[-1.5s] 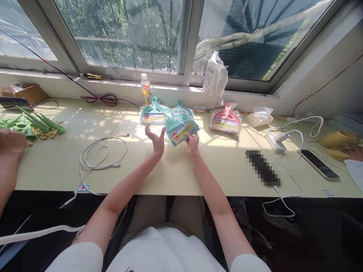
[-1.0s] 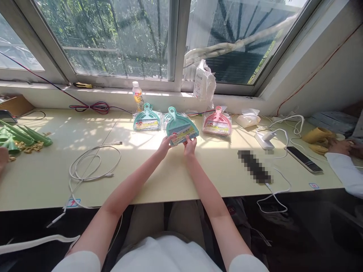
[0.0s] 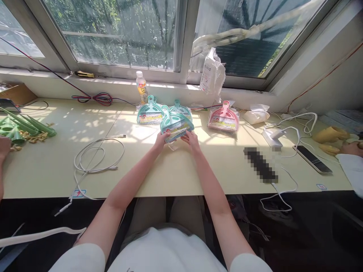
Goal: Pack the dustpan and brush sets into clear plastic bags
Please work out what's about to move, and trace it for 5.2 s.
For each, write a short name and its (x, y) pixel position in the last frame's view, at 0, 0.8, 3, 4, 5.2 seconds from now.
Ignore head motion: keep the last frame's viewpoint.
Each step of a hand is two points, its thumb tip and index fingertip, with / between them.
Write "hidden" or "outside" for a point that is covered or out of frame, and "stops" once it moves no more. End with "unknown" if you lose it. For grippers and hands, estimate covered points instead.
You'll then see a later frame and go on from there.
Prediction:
packaged teal dustpan and brush set: (176, 125) (176, 128) (176, 128) hidden (221, 122)
left hand: (172, 134)/(171, 129) (169, 136)/(171, 134) (171, 131)/(167, 128) (173, 133)/(174, 136) (175, 138)/(176, 138)

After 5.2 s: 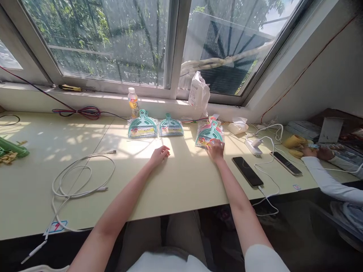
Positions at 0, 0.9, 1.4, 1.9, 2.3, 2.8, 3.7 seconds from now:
left hand: (169, 151)/(170, 151) (201, 141)/(200, 140) (201, 139)/(200, 134) (203, 140)/(205, 133) (206, 148)/(209, 144) (208, 145)/(210, 140) (207, 146)/(210, 144)
right hand: (208, 145)/(207, 145) (220, 144)/(218, 144) (208, 146)/(205, 143) (218, 148)/(218, 141) (218, 148)/(218, 141) (220, 142)/(220, 138) (212, 147)/(209, 141)

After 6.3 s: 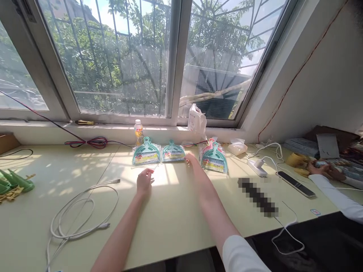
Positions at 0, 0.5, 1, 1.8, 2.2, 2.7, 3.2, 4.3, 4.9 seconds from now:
teal dustpan: (173, 153) (176, 152) (168, 172) (172, 168) (169, 173) (170, 176) (167, 187) (173, 184) (174, 185)
small teal hand brush: (173, 152) (176, 151) (168, 170) (172, 167) (169, 171) (169, 175) (166, 186) (172, 183) (172, 184)
colorful paper label card: (174, 156) (179, 155) (170, 177) (178, 173) (175, 178) (179, 181) (177, 189) (205, 190) (247, 203)
clear plastic bag: (173, 153) (176, 152) (168, 172) (171, 169) (168, 174) (127, 176) (130, 179) stops
left hand: (151, 174)/(154, 174) (154, 174)/(156, 173) (162, 172)/(163, 169) (160, 170)/(169, 172) (156, 167)/(162, 171) (144, 165)/(150, 165) (158, 180)/(156, 179) (163, 174)/(166, 175) (165, 175)/(165, 182)

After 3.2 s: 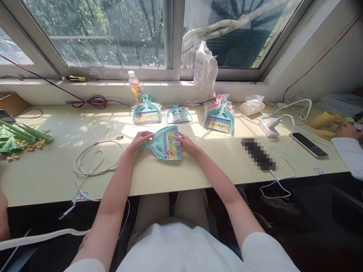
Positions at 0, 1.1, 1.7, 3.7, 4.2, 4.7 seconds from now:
teal dustpan: (166, 144) (172, 141) (172, 142) (176, 146) stops
small teal hand brush: (166, 143) (171, 141) (170, 142) (212, 153) stops
colorful paper label card: (173, 144) (200, 145) (240, 155) stops
left hand: (155, 136)/(154, 136) (160, 131)/(164, 133) (162, 132)/(163, 138) unknown
right hand: (173, 138)/(172, 135) (197, 143)/(194, 139) (163, 138)/(165, 138) (214, 147)/(214, 146) (209, 143)/(213, 144) (208, 146)/(210, 145)

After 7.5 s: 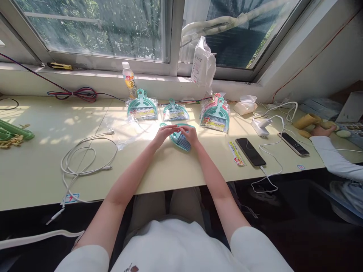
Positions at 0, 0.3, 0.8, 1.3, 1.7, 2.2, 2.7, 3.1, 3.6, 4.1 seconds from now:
right hand: (181, 128)/(177, 129) (182, 129)/(178, 131) (178, 128)/(176, 131) (180, 128)/(178, 129) (181, 128)/(178, 130) (180, 127)/(177, 128) (182, 127)/(179, 128) (180, 126)/(177, 128) (182, 126)/(180, 128) (188, 122)/(185, 123)

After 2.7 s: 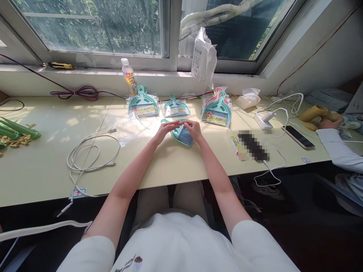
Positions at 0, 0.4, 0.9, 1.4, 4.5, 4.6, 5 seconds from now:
teal dustpan: (182, 133) (182, 133) (182, 133) (183, 133) (175, 132) stops
small teal hand brush: (183, 134) (183, 135) (183, 134) (185, 133) (174, 131) stops
left hand: (175, 126)/(181, 122) (174, 125)/(180, 121) (178, 127)/(184, 122) (178, 127)/(181, 120) (170, 122)/(170, 120) stops
right hand: (183, 122)/(180, 124) (181, 122)/(178, 124) (183, 122)/(181, 124) (189, 117)/(186, 119) unknown

